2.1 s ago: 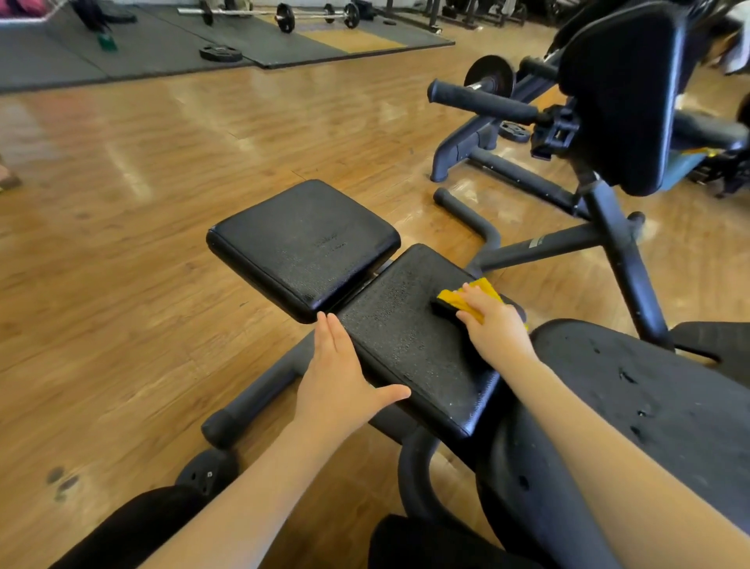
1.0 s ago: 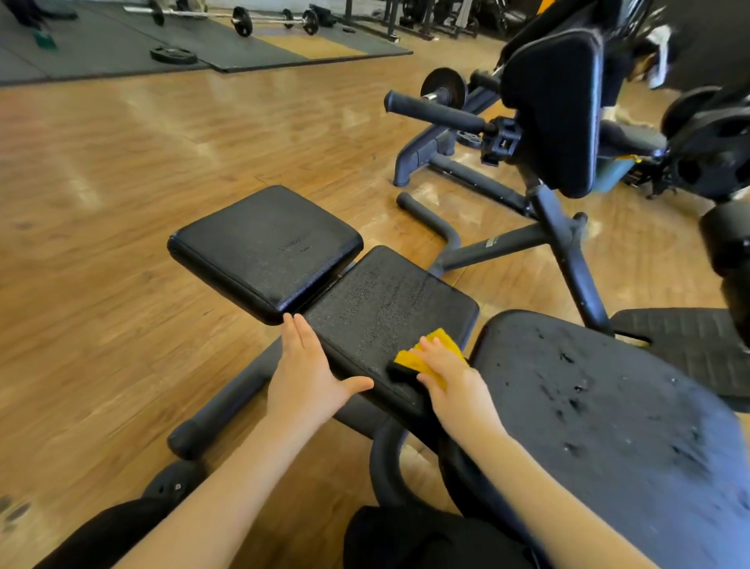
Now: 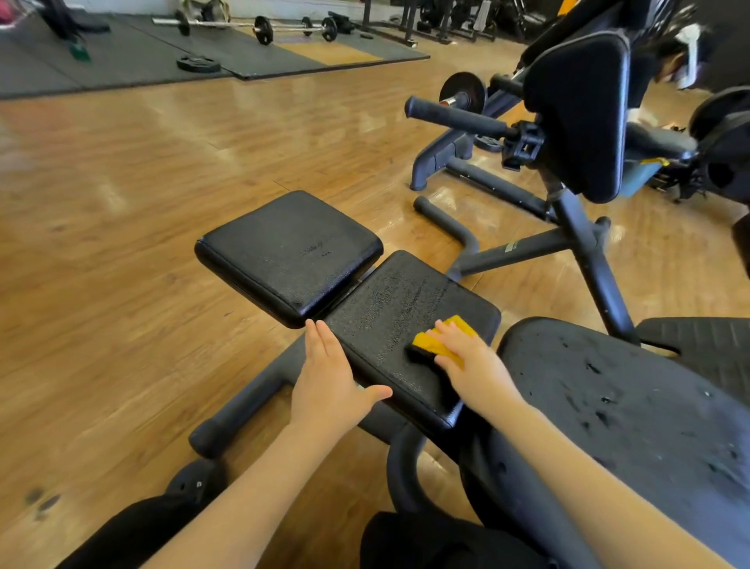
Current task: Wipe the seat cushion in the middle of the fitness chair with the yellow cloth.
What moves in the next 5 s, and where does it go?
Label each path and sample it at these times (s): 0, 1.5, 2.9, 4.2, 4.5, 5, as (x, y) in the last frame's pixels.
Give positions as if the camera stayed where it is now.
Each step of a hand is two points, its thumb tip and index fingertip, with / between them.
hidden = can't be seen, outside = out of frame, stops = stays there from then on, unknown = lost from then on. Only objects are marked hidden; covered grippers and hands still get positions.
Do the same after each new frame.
yellow cloth with black underside: (442, 340) (388, 315) (437, 254) (488, 284) (440, 357) (528, 319)
left hand: (393, 384)/(321, 311) (396, 367)/(333, 290) (388, 352)/(330, 282) (402, 356)/(340, 293) (372, 387)/(310, 326) (424, 391)/(357, 319)
right hand: (434, 351)/(424, 322) (376, 341)/(357, 317) (431, 263)/(436, 263) (489, 288)/(492, 291) (438, 364)/(444, 365) (521, 326)/(516, 337)

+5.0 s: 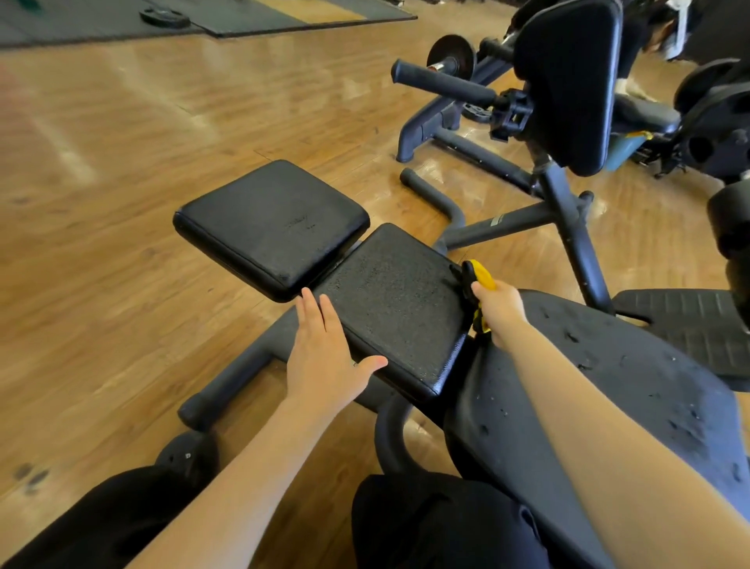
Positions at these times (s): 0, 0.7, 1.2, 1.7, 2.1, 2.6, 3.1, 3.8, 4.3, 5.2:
yellow cloth with black underside: (480, 280) (419, 361) (406, 368) (359, 328) (355, 331) (364, 349) (334, 321) (351, 332) (337, 251) (290, 289)
left hand: (387, 348)/(322, 284) (362, 337)/(308, 276) (337, 375)/(328, 292) (334, 352)/(317, 279) (311, 355)/(277, 275) (300, 350)/(257, 272) (321, 345)/(276, 270) (326, 354)/(285, 279) (364, 347)/(295, 281) (349, 345)/(283, 291)
right hand: (475, 286)/(470, 296) (414, 360)/(414, 375) (397, 390)/(403, 331) (341, 346)/(351, 293) (337, 345)/(350, 293) (360, 394)/(360, 336) (326, 344)/(323, 287) (340, 357)/(336, 301) (328, 264)/(325, 240) (278, 294)/(289, 293)

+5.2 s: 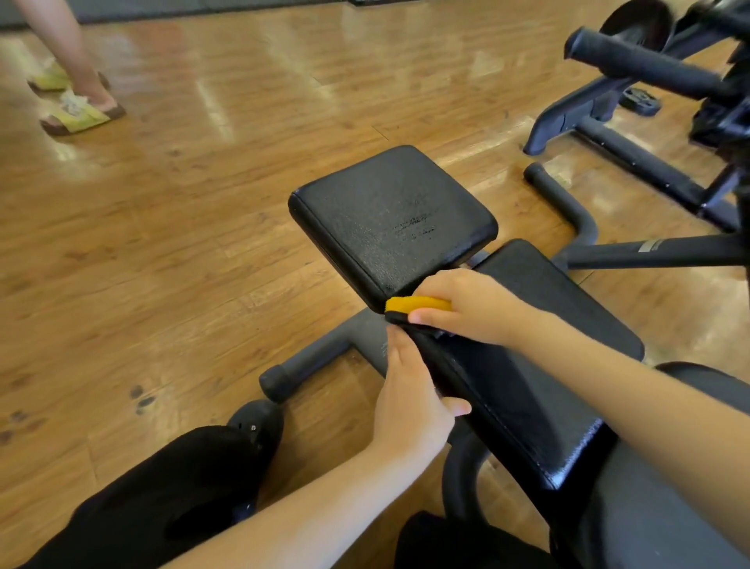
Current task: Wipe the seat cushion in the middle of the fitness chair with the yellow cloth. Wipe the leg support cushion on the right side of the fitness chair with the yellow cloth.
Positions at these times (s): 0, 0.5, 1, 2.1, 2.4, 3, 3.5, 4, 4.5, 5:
yellow cloth with black underside: (417, 306) (428, 295) (479, 240) (542, 367) (580, 307) (608, 329) (523, 383) (647, 509) outside outside
left hand: (473, 398)/(407, 306) (475, 386)/(406, 296) (466, 381)/(396, 296) (498, 410)/(422, 299) (477, 400)/(407, 297) (506, 416)/(437, 305) (471, 395)/(410, 298) (534, 551)/(525, 419) outside/(551, 423) outside/(652, 544)
right hand: (402, 310)/(413, 309) (414, 297)/(421, 293) (472, 241)/(479, 242) (526, 393)/(518, 342) (572, 317)/(581, 289) (599, 333)/(606, 317) (514, 393)/(512, 354) (651, 530)/(627, 477) outside/(621, 515) outside

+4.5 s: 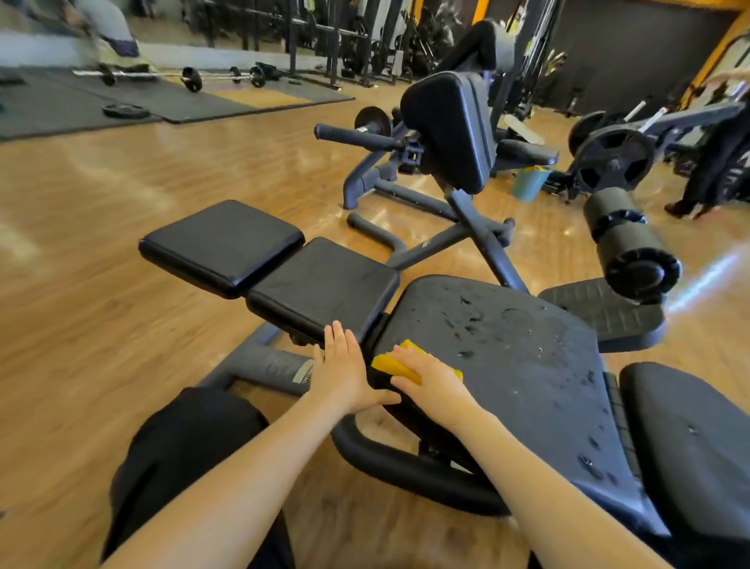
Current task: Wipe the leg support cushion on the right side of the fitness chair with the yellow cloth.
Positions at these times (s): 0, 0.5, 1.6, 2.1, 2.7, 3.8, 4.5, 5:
yellow cloth with black underside: (402, 364) (433, 369) (384, 371) (427, 402) (467, 305) (448, 320) (445, 403) (480, 418)
left hand: (400, 395)/(349, 322) (437, 414)/(387, 334) (394, 406)/(349, 346) (417, 430)/(391, 353) (457, 404)/(420, 330) (427, 430)/(394, 359) (422, 418)/(394, 354) (421, 432)/(399, 355)
right hand: (390, 372)/(385, 343) (418, 385)/(403, 349) (368, 380)/(359, 359) (413, 426)/(398, 381) (464, 313)/(459, 289) (441, 324)/(447, 308) (435, 413)/(421, 383) (464, 432)/(447, 403)

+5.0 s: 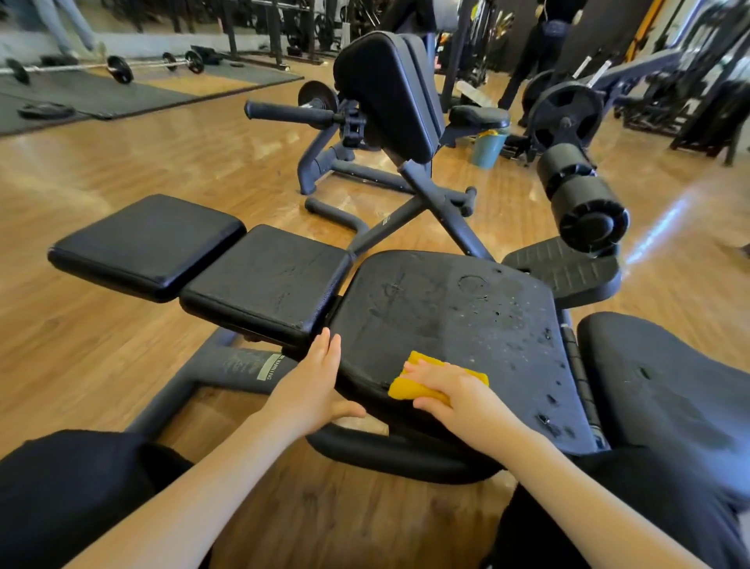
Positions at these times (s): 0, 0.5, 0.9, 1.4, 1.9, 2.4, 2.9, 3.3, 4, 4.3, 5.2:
yellow cloth with black underside: (424, 379) (440, 356) (461, 287) (470, 266) (442, 303) (449, 374) (443, 390) (480, 388) (508, 279) (508, 265) (470, 328)
left hand: (367, 402)/(340, 325) (384, 387)/(363, 319) (422, 379)/(396, 328) (419, 364)/(398, 324) (386, 364)/(368, 332) (387, 366)/(376, 333) (382, 362)/(376, 331) (399, 357)/(385, 322) (451, 369)/(434, 326) (454, 376)/(438, 338) (402, 367)/(389, 341)
right hand: (407, 396)/(389, 367) (425, 372)/(412, 336) (457, 296)/(454, 278) (468, 274)/(466, 259) (436, 311)/(429, 295) (439, 388)/(425, 357) (428, 411)/(415, 370) (463, 407)/(451, 364) (501, 283)/(501, 267) (504, 270)/(509, 256) (466, 337)/(458, 317)

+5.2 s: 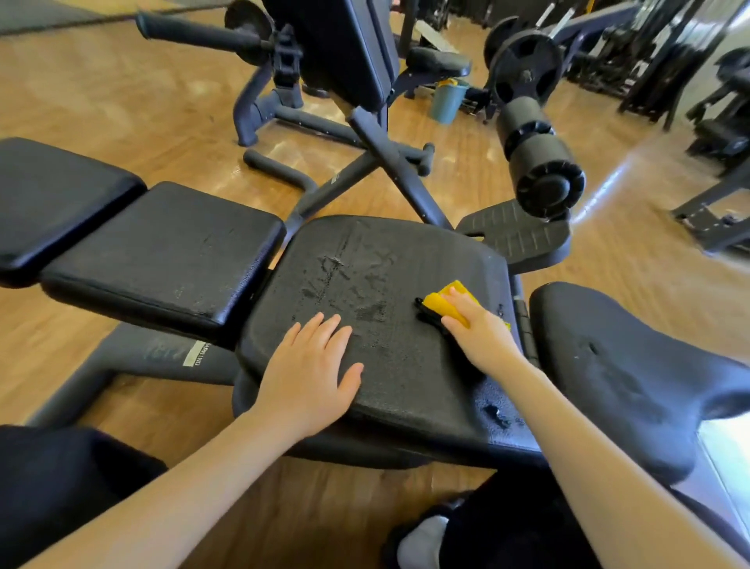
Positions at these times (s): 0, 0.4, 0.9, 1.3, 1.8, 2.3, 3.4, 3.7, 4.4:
yellow cloth with black underside: (448, 304) (464, 393) (491, 331) (506, 357) (493, 339) (516, 394) (542, 374) (545, 395) (555, 259)
left hand: (363, 360)/(349, 322) (378, 358)/(369, 317) (409, 373)/(402, 329) (410, 375)/(405, 327) (393, 362)/(385, 314) (392, 362)/(388, 320) (387, 367)/(375, 328) (400, 373)/(391, 331) (428, 399)/(415, 363)
right hand: (442, 314)/(434, 290) (448, 411)/(439, 365) (489, 339)/(477, 315) (496, 373)/(474, 346) (482, 355)/(466, 322) (502, 410)/(488, 367) (534, 392)/(520, 348) (533, 406)/(522, 363) (553, 272)/(557, 246)

